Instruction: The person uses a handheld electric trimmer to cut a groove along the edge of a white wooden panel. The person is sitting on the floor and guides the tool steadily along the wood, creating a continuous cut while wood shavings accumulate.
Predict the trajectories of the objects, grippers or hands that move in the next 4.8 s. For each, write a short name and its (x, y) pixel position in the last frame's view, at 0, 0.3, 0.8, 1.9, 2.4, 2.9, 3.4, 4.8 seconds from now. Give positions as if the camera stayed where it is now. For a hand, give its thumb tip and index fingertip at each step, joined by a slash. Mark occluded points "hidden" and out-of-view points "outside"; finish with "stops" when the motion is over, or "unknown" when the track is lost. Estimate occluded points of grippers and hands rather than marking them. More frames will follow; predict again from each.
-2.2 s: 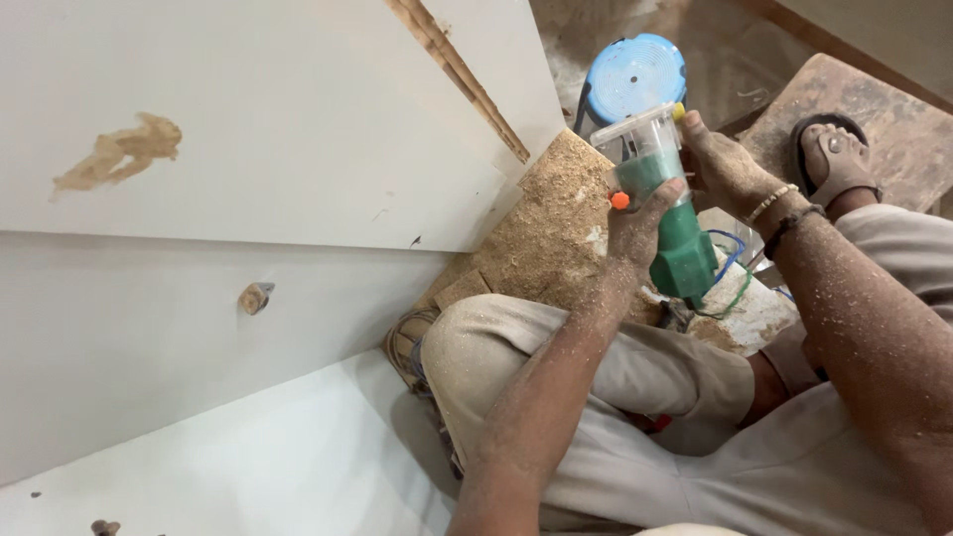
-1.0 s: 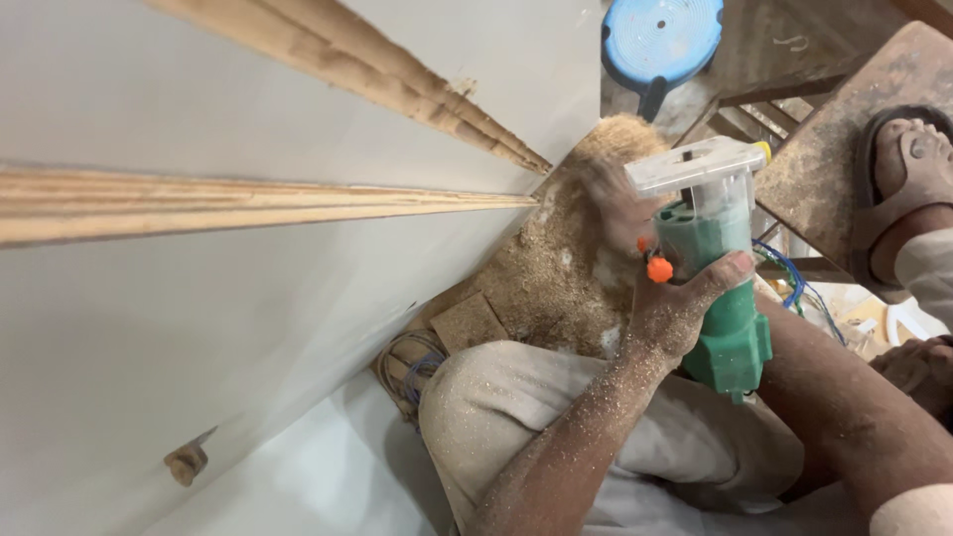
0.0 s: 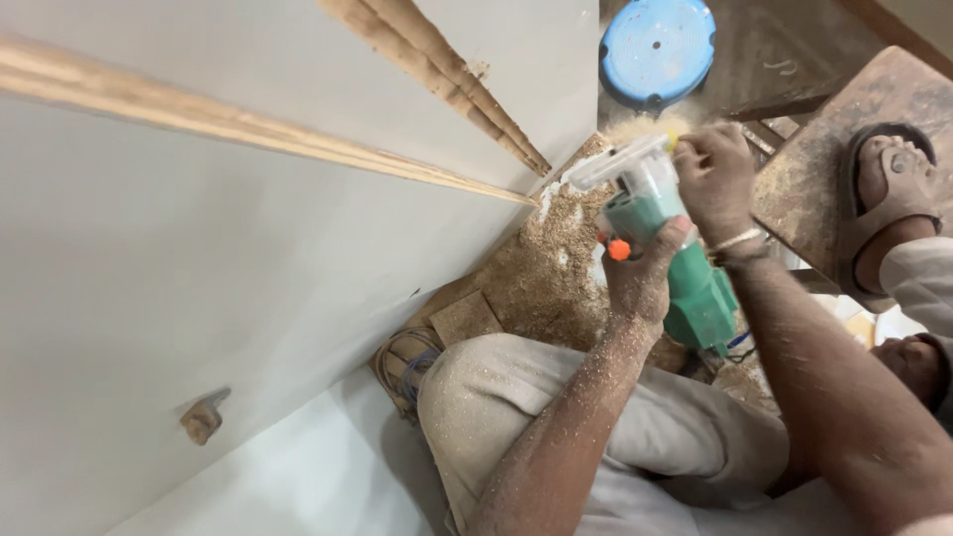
green electric trimmer: (664, 241) (656, 231) (622, 213) (618, 209) (615, 208) (615, 216) (620, 214) (618, 201)
left hand: (677, 227)/(657, 208) (657, 212)/(643, 200) (605, 194)/(602, 188) (592, 180)/(605, 182) (597, 185)/(601, 182) (595, 188)/(589, 178) (596, 191)/(579, 183) (596, 173)/(600, 200)
right hand: (667, 152)/(666, 151) (639, 198)/(632, 194) (588, 184)/(595, 181) (576, 172)/(594, 179) (574, 174)/(586, 176) (571, 181)/(583, 187) (576, 191)/(575, 185) (572, 162)/(581, 169)

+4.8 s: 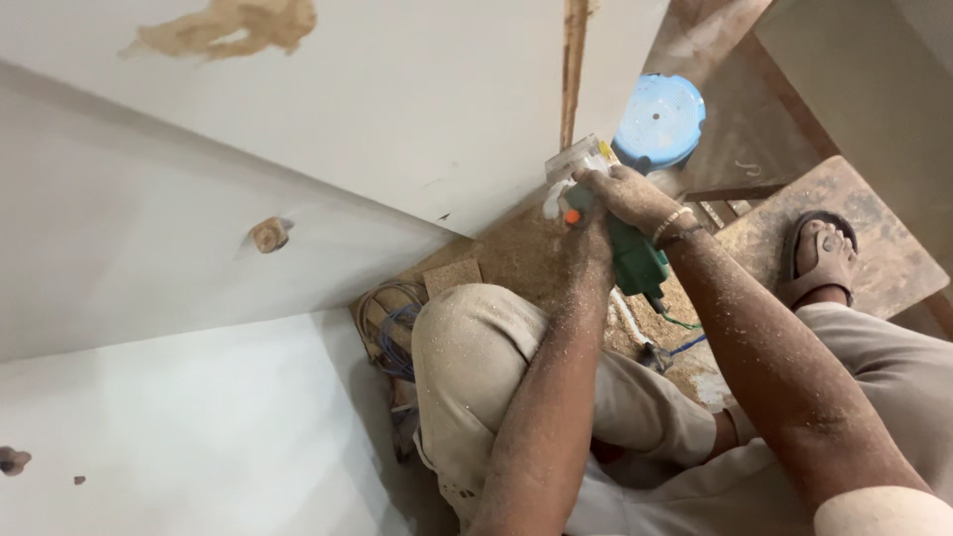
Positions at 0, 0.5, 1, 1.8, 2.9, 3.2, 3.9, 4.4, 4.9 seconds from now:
green electric trimmer: (610, 222) (616, 225) (778, 296) (818, 315) (626, 241) (614, 239) (610, 234) stops
left hand: (600, 192)/(593, 223) (615, 195)/(608, 210) (761, 332)/(747, 275) (755, 311)/(776, 303) (649, 268)/(648, 260) (637, 267)/(635, 258) (635, 261)/(630, 252) stops
right hand: (585, 177)/(586, 190) (594, 177)/(600, 194) (794, 235)/(755, 238) (906, 249)/(784, 261) (611, 245)/(606, 227) (607, 254)/(597, 230) (599, 247)/(596, 227) (597, 255)/(586, 238) (596, 240)/(603, 222)

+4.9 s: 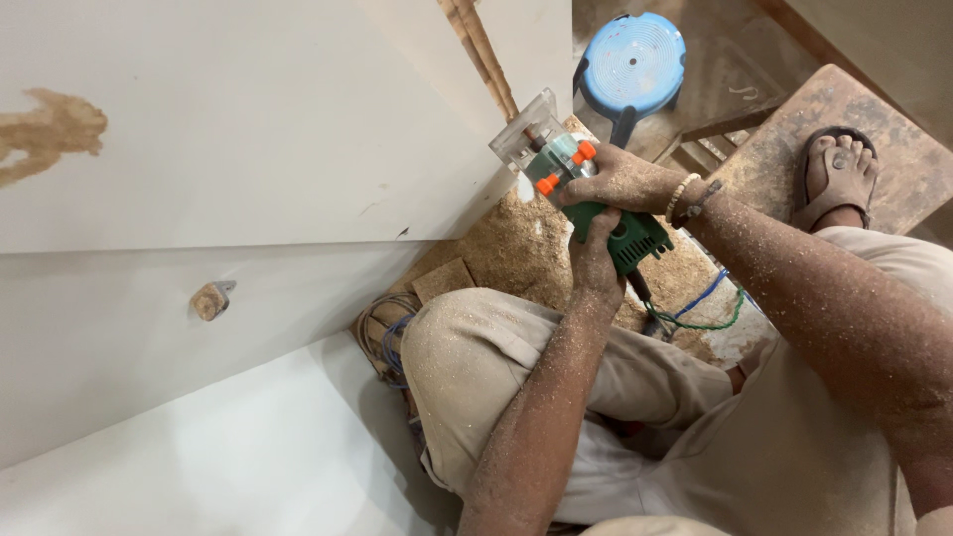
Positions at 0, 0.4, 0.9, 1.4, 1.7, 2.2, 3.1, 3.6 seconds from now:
green electric trimmer: (581, 188) (582, 185) (599, 191) (620, 190) (622, 200) (586, 188) (595, 173) (592, 185)
left hand: (610, 215)/(609, 204) (612, 214)/(609, 203) (619, 220)/(635, 201) (642, 237)/(660, 214) (629, 243)/(665, 216) (594, 218)/(611, 194) (628, 203)/(628, 184) (625, 218)/(624, 198)
right hand: (564, 203)/(573, 179) (565, 198)/(568, 176) (593, 199)/(589, 173) (589, 204)/(626, 159) (597, 197)/(602, 166) (549, 204)/(592, 167) (559, 189)/(596, 147) (565, 199)/(601, 159)

